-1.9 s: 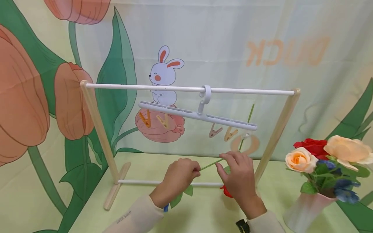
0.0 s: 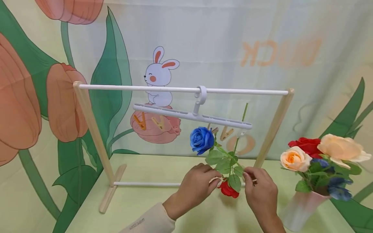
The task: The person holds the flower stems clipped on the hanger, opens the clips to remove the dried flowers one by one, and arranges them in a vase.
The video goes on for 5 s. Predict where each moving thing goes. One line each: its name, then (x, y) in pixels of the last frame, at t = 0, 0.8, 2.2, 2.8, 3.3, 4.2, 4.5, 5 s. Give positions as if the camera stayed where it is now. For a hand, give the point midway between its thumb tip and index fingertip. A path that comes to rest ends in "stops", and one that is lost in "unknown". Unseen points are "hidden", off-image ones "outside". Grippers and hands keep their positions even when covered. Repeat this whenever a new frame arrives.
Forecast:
blue rose with green stem: (216, 154) (269, 149) (368, 140) (353, 159) (334, 161) (328, 172) (326, 168) (326, 168)
red rose with green stem: (233, 166) (233, 166) (233, 168) (234, 172) (231, 174) (234, 176) stops
left hand: (218, 173) (229, 151) (238, 145) (239, 147) (237, 149) stops
right hand: (240, 167) (276, 172) (338, 157) (325, 173) (316, 186) (308, 185) (284, 174) (254, 145)

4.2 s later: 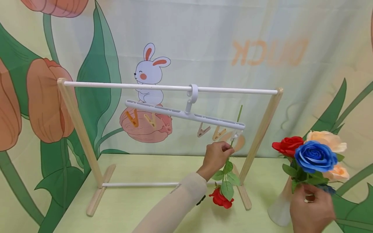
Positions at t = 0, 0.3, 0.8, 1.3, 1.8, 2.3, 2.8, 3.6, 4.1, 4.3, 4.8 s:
red rose with green stem: (225, 173) (225, 174) (225, 175) (225, 176) (227, 177) (228, 178) (225, 179) (210, 182) (197, 185) (192, 181) (180, 170)
left hand: (230, 148) (230, 148) (230, 148) (231, 148) (231, 148) (230, 148) (228, 150) (221, 157) (214, 161) (213, 162) (205, 163)
right hand: (294, 180) (272, 170) (244, 142) (235, 132) (234, 132) (234, 132) (235, 131) (235, 130) (230, 138) (220, 148) (212, 163)

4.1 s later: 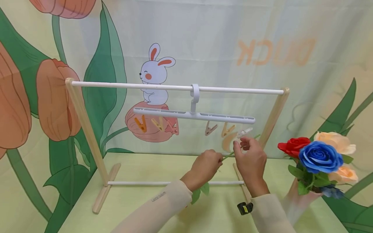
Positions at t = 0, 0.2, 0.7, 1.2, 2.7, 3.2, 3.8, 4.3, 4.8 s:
red rose with green stem: (201, 185) (196, 180) (184, 169) (179, 170) (319, 140) (351, 146) (346, 138) (343, 146) (325, 153)
left hand: (218, 161) (217, 163) (209, 163) (206, 163) (270, 184) (286, 188) (294, 184) (293, 183) (292, 181)
right hand: (234, 138) (224, 148) (216, 163) (212, 164) (296, 165) (326, 156) (318, 159) (311, 167) (306, 176)

